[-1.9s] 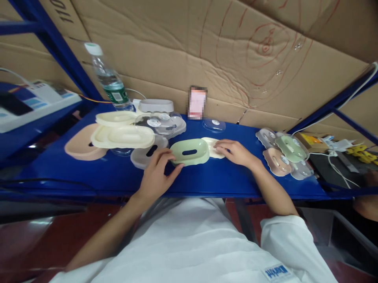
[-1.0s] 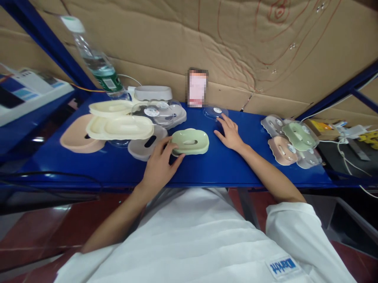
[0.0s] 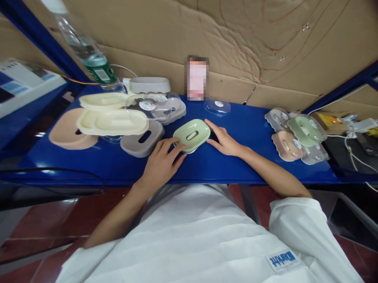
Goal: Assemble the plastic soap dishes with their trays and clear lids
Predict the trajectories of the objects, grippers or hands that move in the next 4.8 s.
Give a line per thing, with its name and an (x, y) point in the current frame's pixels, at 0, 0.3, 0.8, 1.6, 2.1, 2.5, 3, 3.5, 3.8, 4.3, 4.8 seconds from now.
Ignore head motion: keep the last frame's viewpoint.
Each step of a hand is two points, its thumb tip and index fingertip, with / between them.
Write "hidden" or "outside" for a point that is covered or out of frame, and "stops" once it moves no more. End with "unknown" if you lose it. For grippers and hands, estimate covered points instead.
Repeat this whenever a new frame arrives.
green soap dish: (192, 135) (190, 134) (190, 136) (192, 139) (191, 137) (193, 141) (193, 142) (239, 116) (255, 111) stops
clear lid: (217, 106) (217, 106) (217, 106) (217, 106) (220, 116) (199, 127) (193, 138) (239, 114) (255, 108) stops
gray soap dish: (142, 139) (142, 139) (142, 139) (142, 139) (142, 139) (142, 139) (142, 139) (142, 139) (142, 139) (171, 142) (200, 139)
left hand: (183, 154)/(186, 147) (180, 151)/(183, 145) (182, 153)/(186, 147) (184, 156)/(187, 151) (184, 155)/(185, 150) (185, 156)/(180, 144) (185, 156)/(180, 137) (183, 154)/(183, 141) (177, 153)/(179, 143) (188, 164)/(191, 154) (154, 144)/(151, 130)
right hand: (207, 141)/(204, 118) (208, 138)/(205, 116) (206, 146)/(202, 123) (212, 135)/(208, 120) (219, 126)/(223, 111) (212, 141)/(204, 125) (202, 153)/(194, 138) (236, 124)/(236, 109) (234, 126)/(234, 115) (210, 147)/(201, 134) (211, 150)/(208, 143)

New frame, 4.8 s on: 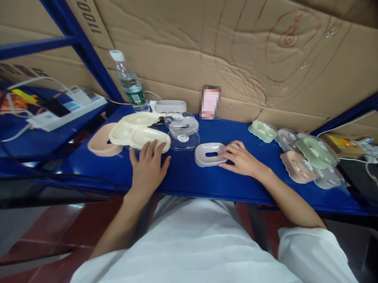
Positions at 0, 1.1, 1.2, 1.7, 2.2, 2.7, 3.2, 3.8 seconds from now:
gray soap dish: (211, 154) (207, 157) (205, 158) (201, 160) (199, 160) (202, 160) (204, 158) (252, 136)
cream tray: (151, 139) (190, 168) (197, 172) hidden hidden hidden hidden hidden
clear lid: (184, 139) (184, 139) (184, 139) (184, 139) (173, 149) (202, 154) (204, 154) (252, 134)
left hand: (170, 156)/(169, 144) (186, 178)/(188, 166) (189, 177)/(192, 165) (190, 175)/(193, 164) (170, 159)/(170, 152) (195, 170)/(198, 162) (195, 172)/(199, 161) (190, 167)/(193, 165)
right hand: (219, 166)/(217, 158) (216, 169)/(210, 162) (214, 171)/(207, 165) (211, 172)/(202, 167) (211, 173)/(201, 160) (215, 167)/(208, 151) (218, 166)/(213, 151) (234, 148)/(236, 137)

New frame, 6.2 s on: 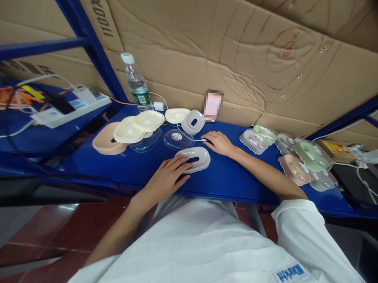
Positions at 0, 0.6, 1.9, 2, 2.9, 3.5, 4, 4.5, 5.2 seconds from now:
gray soap dish: (193, 160) (192, 159) (193, 157) (189, 151) (199, 163) (234, 154) (219, 161) (211, 160) (216, 160)
gray soap dish: (193, 122) (187, 119) (176, 135) (176, 135) (176, 135) (176, 135) (179, 135) stops
cream tray: (176, 116) (176, 116) (196, 119) (213, 148) hidden hidden hidden hidden hidden
clear lid: (179, 118) (179, 118) (179, 118) (179, 118) (179, 118) (179, 118) (179, 118) (182, 115) (212, 130)
white charging cable: (188, 136) (185, 119) stops
left hand: (188, 175)/(193, 166) (187, 175)/(193, 166) (182, 175)/(190, 165) (180, 170)/(186, 159) (193, 181)/(197, 172) (189, 175)/(195, 166) (178, 155)/(184, 141) (183, 124)/(186, 112) (200, 141)/(212, 127)
right hand: (204, 141)/(202, 138) (195, 129)/(186, 123) (198, 132)/(201, 131) (208, 159)/(209, 156) (210, 178)/(204, 169) (222, 163)/(227, 158) (215, 173)/(206, 168) (212, 176)/(204, 167) (231, 156)/(228, 138)

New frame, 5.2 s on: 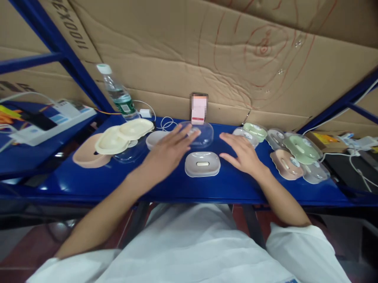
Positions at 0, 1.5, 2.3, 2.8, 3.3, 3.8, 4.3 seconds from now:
gray soap dish: (203, 164) (199, 162) (199, 158) (198, 157) (198, 158) (200, 158) (211, 150)
clear lid: (196, 134) (199, 159) (199, 155) (199, 154) (198, 155) (201, 155) (211, 147)
left hand: (185, 147)/(196, 132) (194, 174)/(202, 163) (191, 169)/(194, 154) (191, 171)/(194, 155) (191, 171)/(195, 155) (186, 167)/(186, 148) (158, 154)/(158, 151)
right hand: (218, 160)/(214, 141) (212, 172)/(205, 151) (211, 166)/(207, 146) (210, 165)/(207, 143) (210, 167)/(207, 143) (211, 166)/(209, 146) (219, 156)/(222, 142)

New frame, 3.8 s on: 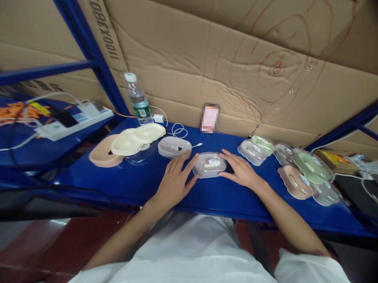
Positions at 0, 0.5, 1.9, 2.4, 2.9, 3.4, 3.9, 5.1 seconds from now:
gray soap dish: (210, 165) (220, 158) (261, 175) stops
gray soap dish: (175, 147) (173, 148) (189, 172) (202, 168) (208, 158) (217, 151) (217, 151) (194, 171)
clear lid: (210, 163) (220, 155) (262, 173) stops
cream tray: (149, 132) (149, 132) (149, 132) (149, 132) (158, 136) (195, 172) (201, 175) hidden
left hand: (195, 173)/(196, 155) (168, 158)/(168, 154) (184, 179)/(187, 169) (167, 157)/(173, 142) (158, 145)/(162, 143) (188, 188)/(196, 186) (194, 188)/(198, 183) (177, 161)/(180, 145)
right hand: (219, 174)/(218, 154) (227, 165)/(230, 151) (229, 186)/(224, 171) (205, 183)/(204, 175) (210, 171)/(203, 163) (208, 189)/(201, 177) (220, 163)/(219, 153) (206, 185)/(198, 179)

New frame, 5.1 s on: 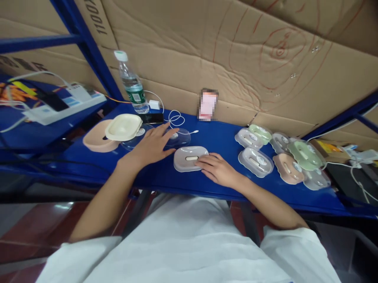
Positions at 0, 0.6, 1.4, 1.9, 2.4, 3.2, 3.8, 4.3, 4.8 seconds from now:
gray soap dish: (191, 158) (194, 165) (188, 165) (201, 151) (228, 133) (228, 130) stops
clear lid: (177, 138) (194, 159) (188, 161) (201, 147) (228, 131) (228, 128) stops
cream tray: (123, 127) (123, 127) (123, 127) (123, 127) (123, 127) (142, 133) (189, 159) (191, 159) (194, 161)
clear lid: (135, 140) (135, 140) (135, 140) (135, 140) (135, 140) (137, 137) (138, 135) (164, 148) hidden
peach soap dish: (101, 137) (101, 137) (101, 137) (101, 137) (101, 137) (101, 137) (101, 137) (110, 134) (174, 146)
left hand: (174, 149)/(177, 133) (187, 171)/(191, 163) (181, 178)/(186, 173) (175, 174)/(182, 164) (161, 161)/(165, 155) (148, 145)/(150, 142) (143, 146)/(135, 134) (123, 143)/(110, 129) (159, 163)/(163, 155)
right hand: (202, 172)/(194, 167) (202, 173)/(196, 154) (202, 173)/(193, 159) (206, 163)/(206, 148) (213, 154)/(215, 138) (210, 160)/(205, 147) (202, 172)/(196, 164) (202, 172)/(195, 164) (201, 175)/(200, 149)

